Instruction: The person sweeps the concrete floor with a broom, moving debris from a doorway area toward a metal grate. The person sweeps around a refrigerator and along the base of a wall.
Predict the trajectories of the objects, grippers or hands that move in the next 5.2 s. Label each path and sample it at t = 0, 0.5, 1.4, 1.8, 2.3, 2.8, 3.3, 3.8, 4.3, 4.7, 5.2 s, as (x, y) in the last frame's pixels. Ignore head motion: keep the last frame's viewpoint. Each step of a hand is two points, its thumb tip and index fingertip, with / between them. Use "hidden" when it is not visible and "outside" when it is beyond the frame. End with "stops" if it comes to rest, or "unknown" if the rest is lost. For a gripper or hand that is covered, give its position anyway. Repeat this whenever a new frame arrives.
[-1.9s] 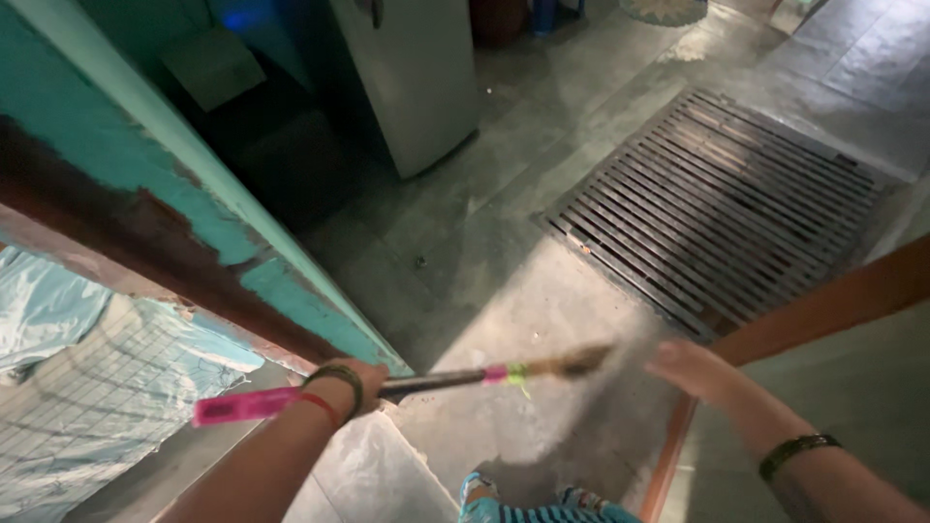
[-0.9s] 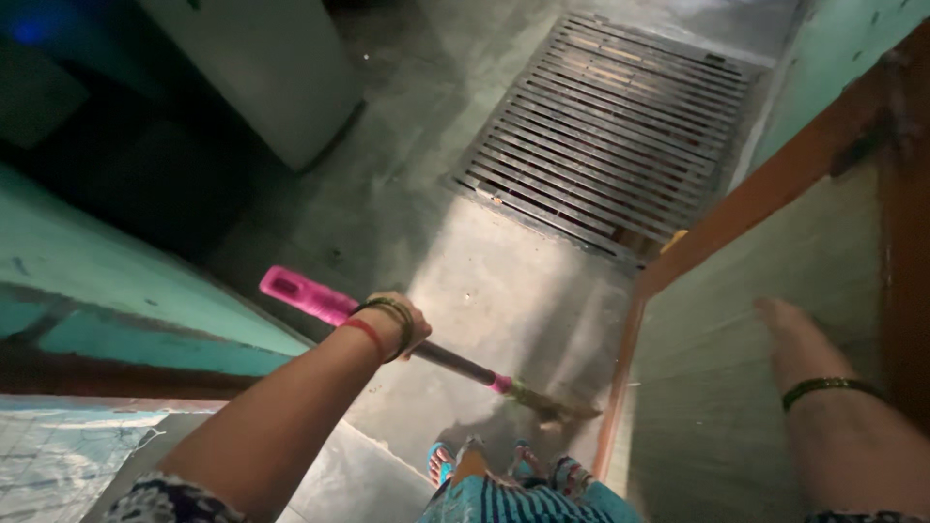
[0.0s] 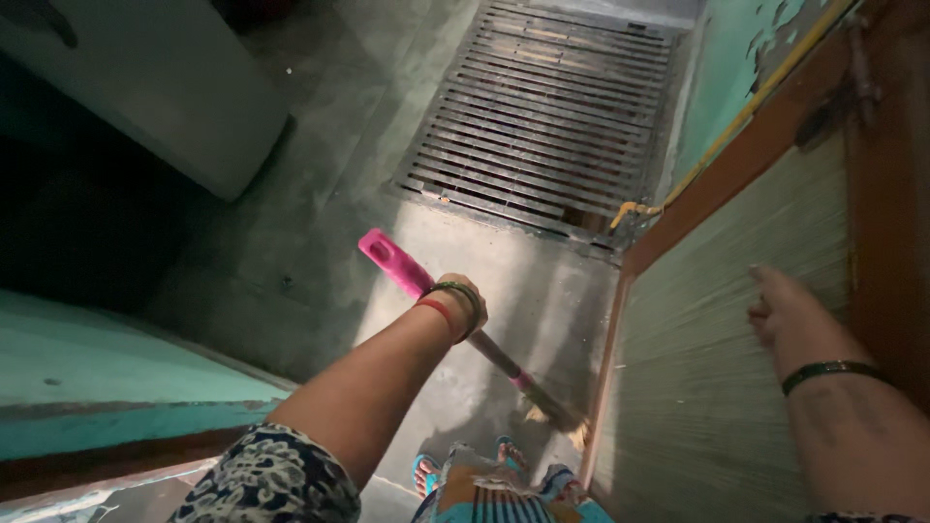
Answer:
grass broom with pink handle: (491, 349) (499, 322) (440, 284) (498, 284) (504, 300) (550, 379) (554, 386) (587, 361) (616, 332) (611, 321) (611, 312)
left hand: (460, 332)/(467, 324) (468, 309)/(473, 302) (409, 302)/(397, 291) (491, 317)/(484, 313) (502, 331)/(504, 333) (485, 337)/(493, 328) (483, 322)/(490, 316) (516, 305)/(519, 302) (556, 309)/(556, 306) (514, 303)/(514, 304) (524, 291)/(525, 292)
right hand: (755, 266)/(761, 296) (745, 283)/(753, 302) (662, 290)/(663, 296) (488, 322)/(481, 330) (501, 330)/(476, 339) (534, 394)/(535, 404) (538, 426)/(546, 431) (575, 402)/(583, 398) (616, 384)/(626, 366) (616, 363)/(612, 350) (599, 357)/(602, 354)

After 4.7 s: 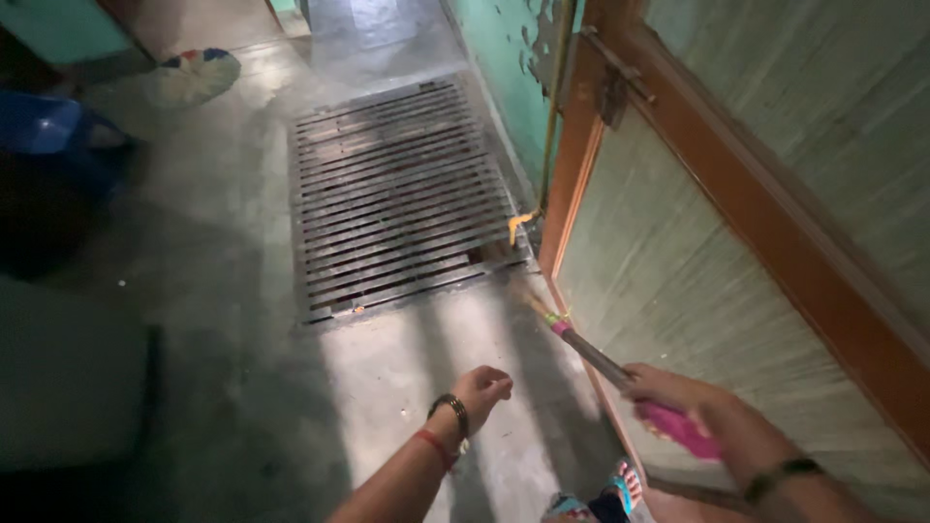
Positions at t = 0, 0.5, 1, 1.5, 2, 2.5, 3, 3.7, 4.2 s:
grass broom with pink handle: (597, 357) (589, 347) (588, 371) (574, 425) (630, 472) (669, 459) (627, 475) (589, 446) (552, 438)
left hand: (507, 386)/(506, 385) (510, 370)/(510, 369) (475, 379)/(476, 378) (465, 403)/(467, 407) (518, 439)/(521, 435) (522, 447)/(521, 441) (501, 475)/(502, 469) (482, 447)/(484, 443) (455, 440)/(461, 437)
right hand: (624, 395)/(612, 383) (603, 394)/(603, 388) (635, 428)/(632, 412) (613, 490)/(605, 459) outside/(657, 515) (694, 515)/(689, 497) outside/(672, 495) (644, 496)/(631, 465) (605, 481)/(593, 453)

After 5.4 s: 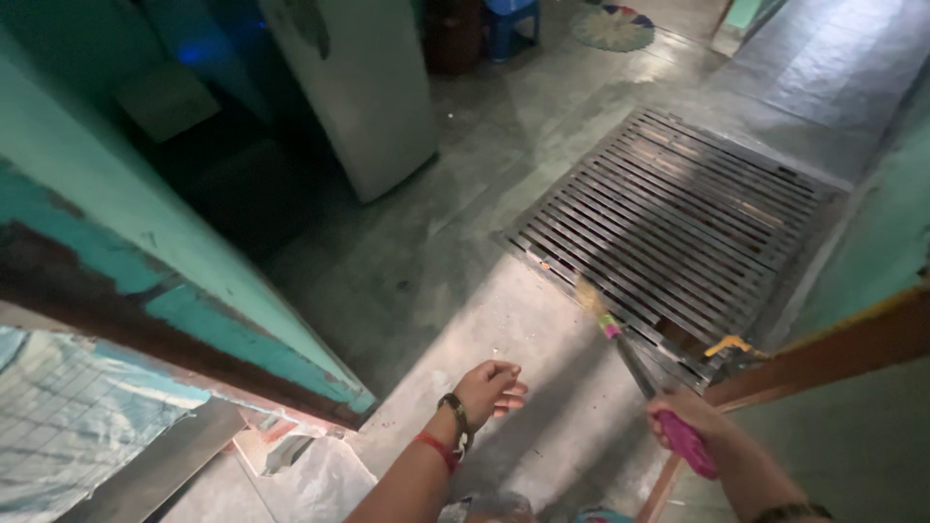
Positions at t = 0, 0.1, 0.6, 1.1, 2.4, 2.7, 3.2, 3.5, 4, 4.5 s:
grass broom with pink handle: (634, 366) (633, 353) (618, 337) (603, 335) (573, 393) (533, 401) (537, 431) (506, 426) (491, 466) (460, 440)
left hand: (514, 369)/(517, 372) (511, 370)/(515, 373) (527, 343)/(531, 346) (512, 363)/(517, 367) (429, 406)/(439, 406) (399, 436)/(411, 434) (386, 450)/(400, 443) (388, 460)/(403, 452) (376, 472)/(392, 463) (356, 479)/(372, 469)
right hand: (651, 406)/(653, 413) (637, 389)/(639, 394) (649, 383)/(651, 372) (636, 382)/(634, 371) (550, 424)/(553, 432) (541, 447)/(547, 458) (510, 451)/(511, 456) (508, 461)/(514, 476) (468, 460)/(483, 450) (440, 475)/(445, 481)

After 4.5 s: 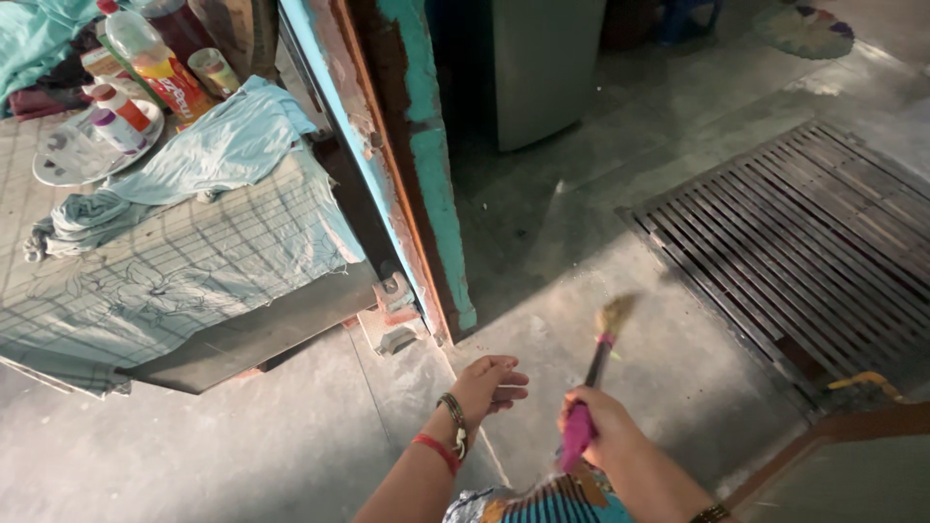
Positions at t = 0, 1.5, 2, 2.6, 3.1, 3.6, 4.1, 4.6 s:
grass broom with pink handle: (596, 369) (624, 362) (594, 347) (629, 331) (665, 317) (655, 298) (721, 319) (721, 299)
left hand: (508, 363)/(517, 363) (525, 356)/(532, 358) (526, 346)/(532, 349) (556, 315)/(562, 317) (591, 298)/(593, 302) (611, 289)/(614, 294) (645, 282)/(642, 288) (670, 278)/(666, 285)
right hand: (569, 393)/(573, 399) (605, 382)/(607, 385) (597, 379)/(601, 388) (625, 353)/(629, 363) (648, 344)/(651, 353) (664, 335)/(670, 344) (686, 335)/(689, 338) (721, 334)/(725, 343)

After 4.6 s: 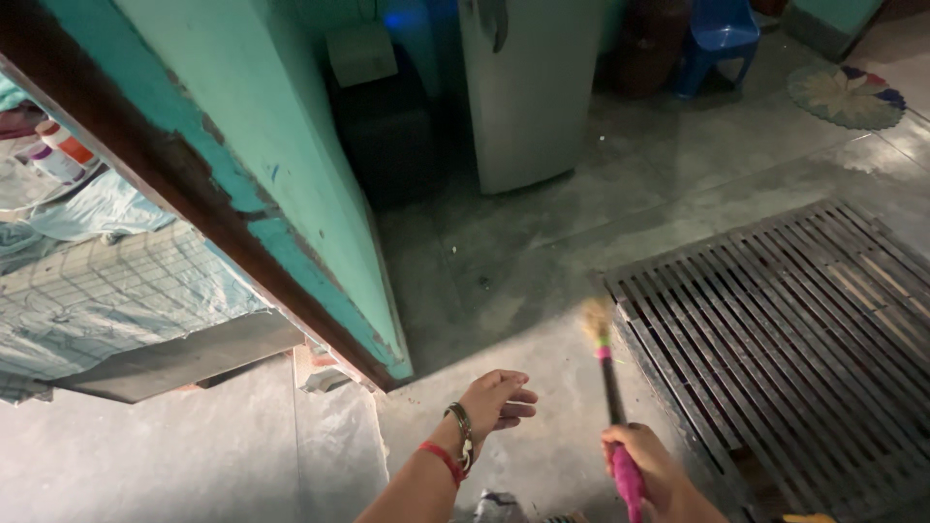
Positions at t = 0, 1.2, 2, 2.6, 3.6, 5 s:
grass broom with pink handle: (612, 392) (617, 342) (664, 325) (756, 304) (683, 266) (553, 350)
left hand: (521, 378)/(526, 381) (564, 307)/(570, 313) (605, 274)/(609, 279) (661, 260)/(663, 269) (622, 257)/(624, 265) (521, 315)/(518, 317)
right hand: (605, 434)/(607, 446) (618, 376)/(619, 391) (634, 329)/(636, 330) (714, 312)/(716, 316) (669, 296)/(670, 303) (590, 337)/(550, 332)

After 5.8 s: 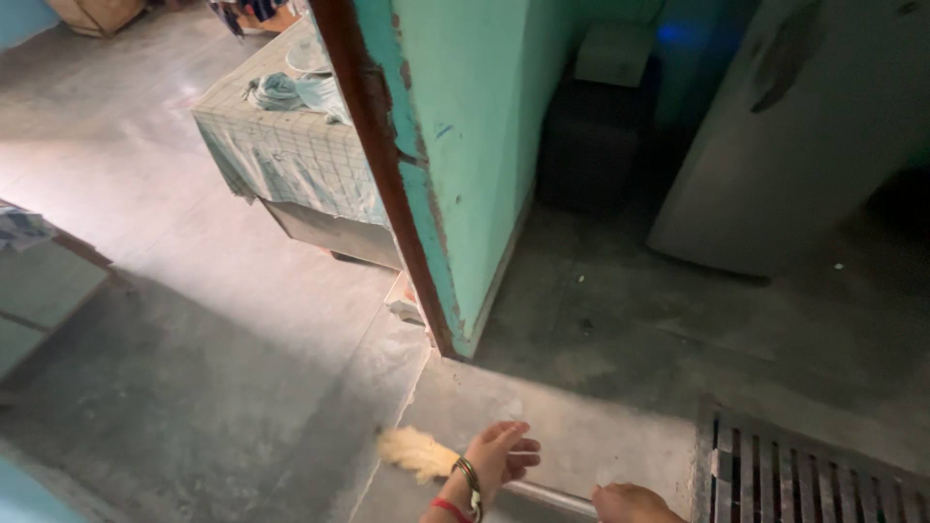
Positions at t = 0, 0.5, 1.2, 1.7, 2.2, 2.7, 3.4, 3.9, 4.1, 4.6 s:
grass broom with pink handle: (549, 497) (628, 465) (691, 472) (706, 505) (767, 487) (785, 515) outside outside outside outside
left hand: (520, 426)/(524, 427) (521, 418)/(532, 417) (583, 437)/(586, 437) (659, 429)/(662, 430) (683, 458)/(686, 459) (706, 470)/(710, 469) (741, 478)/(741, 477) (764, 470)/(767, 474) (751, 444)/(754, 448) (763, 464)/(763, 467)
right hand: (609, 505)/(611, 486) (671, 520)/(686, 515) outside outside outside/(809, 522) outside outside outside outside outside

